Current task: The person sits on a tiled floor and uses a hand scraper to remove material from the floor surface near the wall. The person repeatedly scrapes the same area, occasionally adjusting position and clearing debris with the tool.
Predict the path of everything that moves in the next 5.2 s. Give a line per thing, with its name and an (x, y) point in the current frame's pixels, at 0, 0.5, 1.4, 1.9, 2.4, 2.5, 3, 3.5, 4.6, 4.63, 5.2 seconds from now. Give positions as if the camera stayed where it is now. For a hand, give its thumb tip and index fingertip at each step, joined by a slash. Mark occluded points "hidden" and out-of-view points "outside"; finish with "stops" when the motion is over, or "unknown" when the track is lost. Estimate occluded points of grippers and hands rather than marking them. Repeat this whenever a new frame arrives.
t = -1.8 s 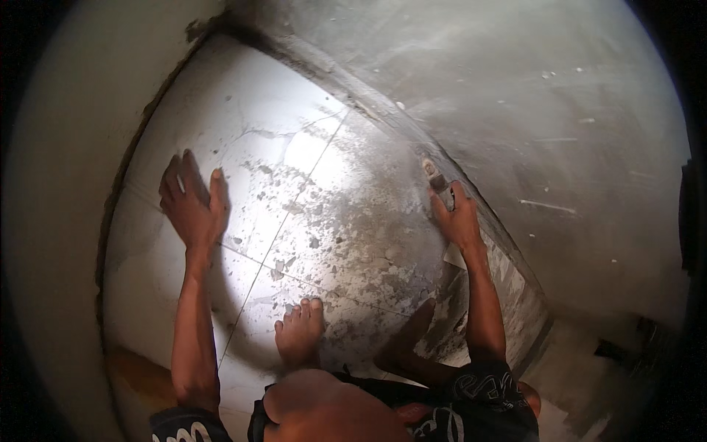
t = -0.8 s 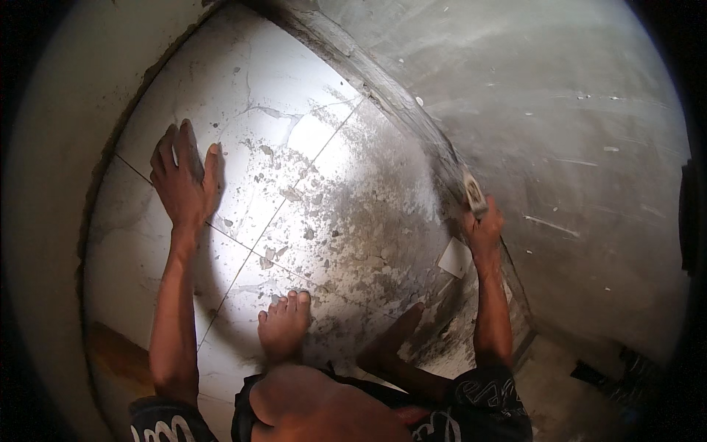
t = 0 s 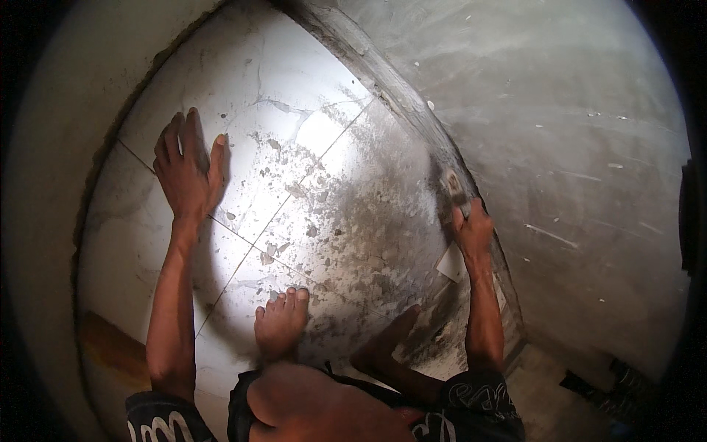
hatchet with wooden handle: (458, 196) (453, 186) (456, 212) (424, 264) (432, 258) stops
small white rectangular tile piece: (453, 263) (453, 263) (453, 263) (453, 263) (444, 265) (443, 265) (472, 274) (444, 212) (424, 148) (423, 148) (416, 147)
left hand: (221, 142)/(192, 113) (220, 140)/(192, 111) (226, 129)/(201, 102) (420, 178)/(408, 138) (422, 218)/(421, 206) (417, 215)/(416, 200) (429, 258)/(436, 241) (407, 166)/(399, 141) (398, 127)/(401, 119) (397, 127)/(400, 119) (393, 124)/(395, 115)
right hand: (450, 210)/(466, 204) (449, 205)/(466, 199) (432, 224)/(444, 224) (351, 259)/(372, 248) (449, 262)/(458, 267) (450, 263)/(453, 264) (489, 292)/(490, 282) (462, 232)/(460, 221) (436, 167)/(442, 179) (435, 167)/(441, 179) (429, 169)/(432, 170)

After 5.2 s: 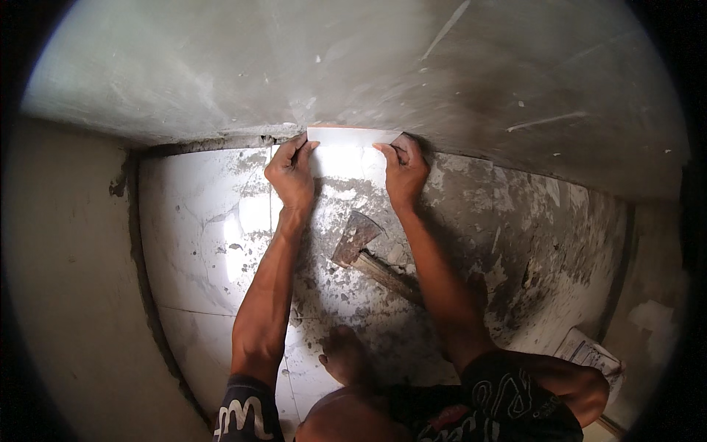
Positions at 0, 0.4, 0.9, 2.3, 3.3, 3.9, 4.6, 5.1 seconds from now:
hatchet with wooden handle: (363, 280) (363, 280) (363, 280) (363, 280) (343, 214) (266, 198) (275, 155) (281, 200)
small white rectangular tile piece: (351, 140) (351, 140) (351, 140) (463, 210) hidden hidden (430, 254) (430, 254)
left hand: (312, 143)/(306, 136) (309, 145)/(305, 138) (308, 145)/(303, 142) (435, 212)/(436, 210) (200, 258)/(175, 260) stops
right hand: (384, 146)/(388, 144) (383, 148)/(386, 144) (384, 146)/(385, 144) (479, 230)/(482, 230) (378, 227)/(386, 203) (307, 197)/(311, 171) (320, 168)/(332, 148) (319, 185)/(325, 167)

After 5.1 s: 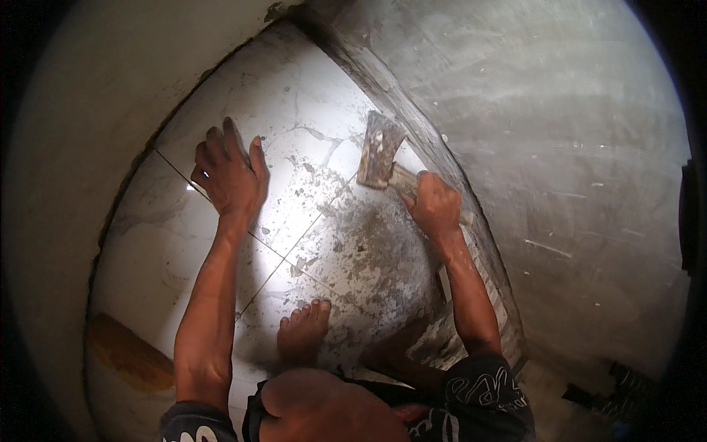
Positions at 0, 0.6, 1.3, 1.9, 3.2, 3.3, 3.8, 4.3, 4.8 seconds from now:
hatchet with wooden handle: (395, 172) (422, 153) (429, 160) (464, 160) (482, 180) (486, 191) (461, 162) (463, 167) (490, 192)
right hand: (405, 183)/(426, 178) (420, 185)/(440, 180) (430, 191)/(448, 184) (454, 188)/(463, 189) (459, 191)/(466, 189) (457, 190)/(465, 186) (456, 184)/(461, 187) (452, 188)/(458, 189) (457, 195)/(461, 197)

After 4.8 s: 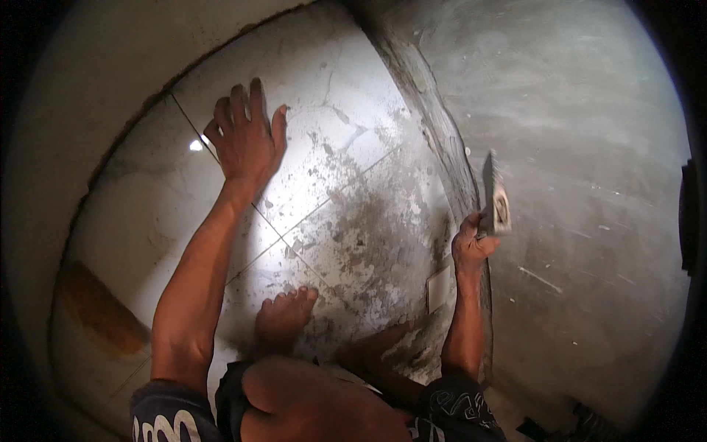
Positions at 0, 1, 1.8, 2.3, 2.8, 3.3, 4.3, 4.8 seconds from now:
hatchet with wooden handle: (495, 210) (464, 163) (462, 149) (461, 144) (480, 157) (457, 154) (454, 150) (461, 159)
right hand: (463, 206)/(466, 209) (454, 183)/(465, 188) (453, 171)/(464, 176) (453, 168)/(462, 174) (452, 167)/(462, 170) (450, 174)/(462, 179) (448, 173)/(458, 177) (446, 176)/(456, 180)

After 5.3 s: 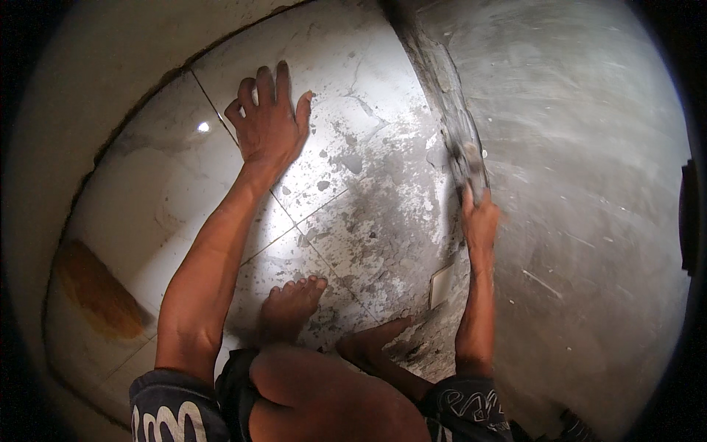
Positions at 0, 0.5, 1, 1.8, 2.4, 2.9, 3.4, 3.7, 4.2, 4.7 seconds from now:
hatchet with wooden handle: (475, 169) (471, 173) (474, 197) (475, 204) (443, 224) (435, 230) (472, 240) (448, 180) (398, 155) (423, 143)
left hand: (305, 98)/(281, 66) (305, 97)/(283, 65) (304, 98)/(281, 66) (301, 97)/(275, 65) (297, 97)/(280, 61) (417, 109)/(406, 60) (424, 246)/(442, 228) (410, 218)/(417, 194) (340, 179)/(329, 136) (339, 178)/(329, 135)
right hand: (468, 191)/(477, 195) (469, 194)/(477, 199) (462, 206)/(474, 207) (484, 232)/(496, 234) (449, 254)/(443, 266) (443, 254)/(426, 264) (474, 265)/(457, 273) (449, 205)/(451, 208) (401, 172)/(420, 175) (415, 167)/(430, 173)

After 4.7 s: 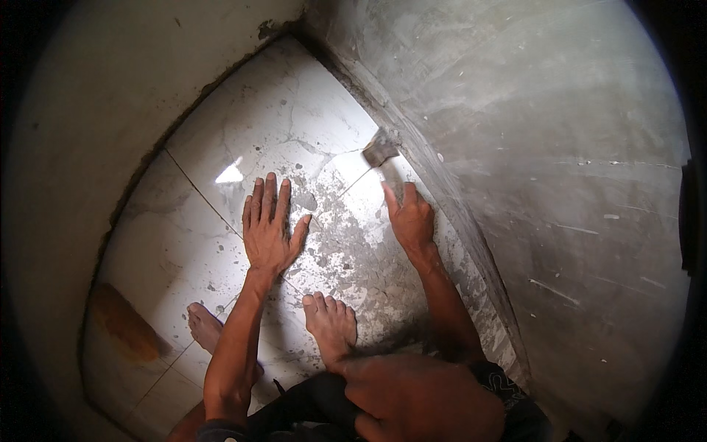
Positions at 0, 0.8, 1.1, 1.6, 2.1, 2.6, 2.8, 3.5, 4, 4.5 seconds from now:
hatchet with wooden handle: (387, 165) (393, 148) (367, 161) (395, 141) (391, 129) (356, 129) (380, 110) (395, 146) (396, 183) (410, 146)
right hand: (383, 191)/(403, 193) (393, 177)/(418, 181) (367, 183)/(396, 179) (396, 170)/(421, 171) (391, 160)/(417, 163) (358, 160)/(387, 159) (384, 140)/(410, 142) (393, 178)/(418, 177) (397, 195)/(421, 192) (406, 174)/(429, 174)

